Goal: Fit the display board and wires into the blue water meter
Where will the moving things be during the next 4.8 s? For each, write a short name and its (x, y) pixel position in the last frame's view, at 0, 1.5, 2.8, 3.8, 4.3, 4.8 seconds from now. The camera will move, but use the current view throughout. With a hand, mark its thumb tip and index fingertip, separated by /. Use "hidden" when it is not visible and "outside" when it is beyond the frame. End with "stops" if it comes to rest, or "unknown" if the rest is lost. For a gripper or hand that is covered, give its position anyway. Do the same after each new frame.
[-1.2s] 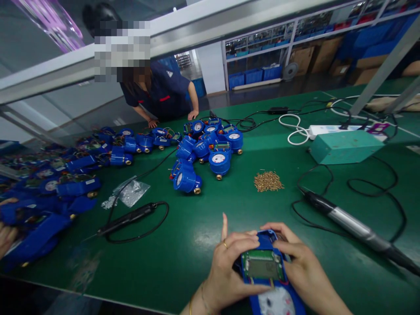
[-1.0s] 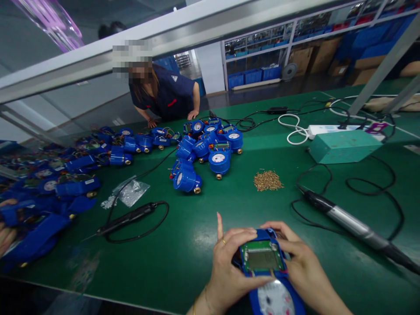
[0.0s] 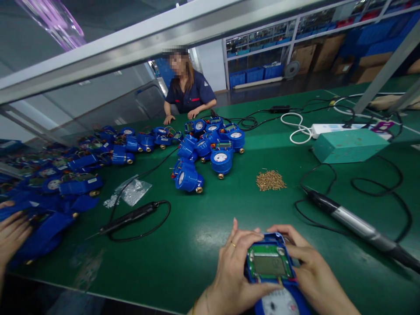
green LCD display board: (269, 263) (269, 254) stops
left hand: (286, 296)/(264, 242) (284, 281)/(266, 238) (291, 280)/(269, 240) (266, 301)/(266, 233) (275, 285)/(267, 238) (265, 287)/(264, 234)
right hand: (273, 259)/(265, 260) (273, 253)/(266, 256) (283, 270)/(276, 236) (280, 267)/(274, 237) (282, 269)/(277, 235) (280, 269)/(273, 236)

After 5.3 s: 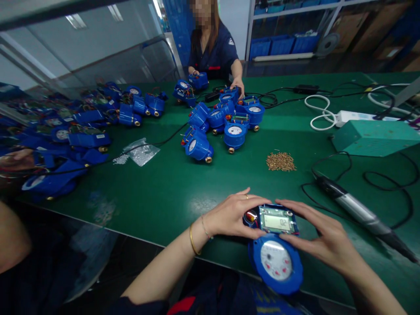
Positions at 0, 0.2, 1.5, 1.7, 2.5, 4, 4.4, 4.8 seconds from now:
blue water meter: (276, 246) (274, 245) (278, 249) (278, 248) (273, 248) (266, 242) (267, 243) (270, 241)
green LCD display board: (277, 220) (279, 219) (285, 221) (286, 221) (277, 222) (268, 218) (270, 219) (272, 218)
left hand: (269, 240)/(276, 204) (271, 239)/(277, 202) (277, 236)/(273, 210) (279, 233)/(280, 205) (268, 228)/(271, 206) (254, 233)/(267, 199) (266, 237)/(269, 203) (268, 237)/(271, 204)
right hand: (283, 232)/(281, 205) (282, 229)/(283, 205) (288, 230)/(290, 206) (288, 230)/(292, 206) (281, 233)/(278, 207) (264, 226)/(274, 204) (262, 226)/(272, 206) (291, 240)/(284, 200)

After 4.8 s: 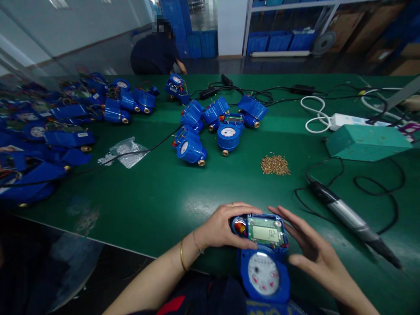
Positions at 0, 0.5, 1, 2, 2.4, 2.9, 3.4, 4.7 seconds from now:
blue water meter: (264, 258) (264, 254) (264, 248) stops
green LCD display board: (266, 232) (264, 228) (263, 226) stops
left hand: (261, 254)/(265, 217) (263, 252)/(264, 214) (261, 244)/(262, 212) (262, 245)/(258, 211) stops
right hand: (285, 257)/(278, 212) (272, 242)/(275, 212) (293, 243)/(285, 232) (288, 245)/(286, 230) (275, 238)/(283, 231) (282, 241)/(278, 237) (287, 237)/(283, 238) (300, 240)/(283, 234)

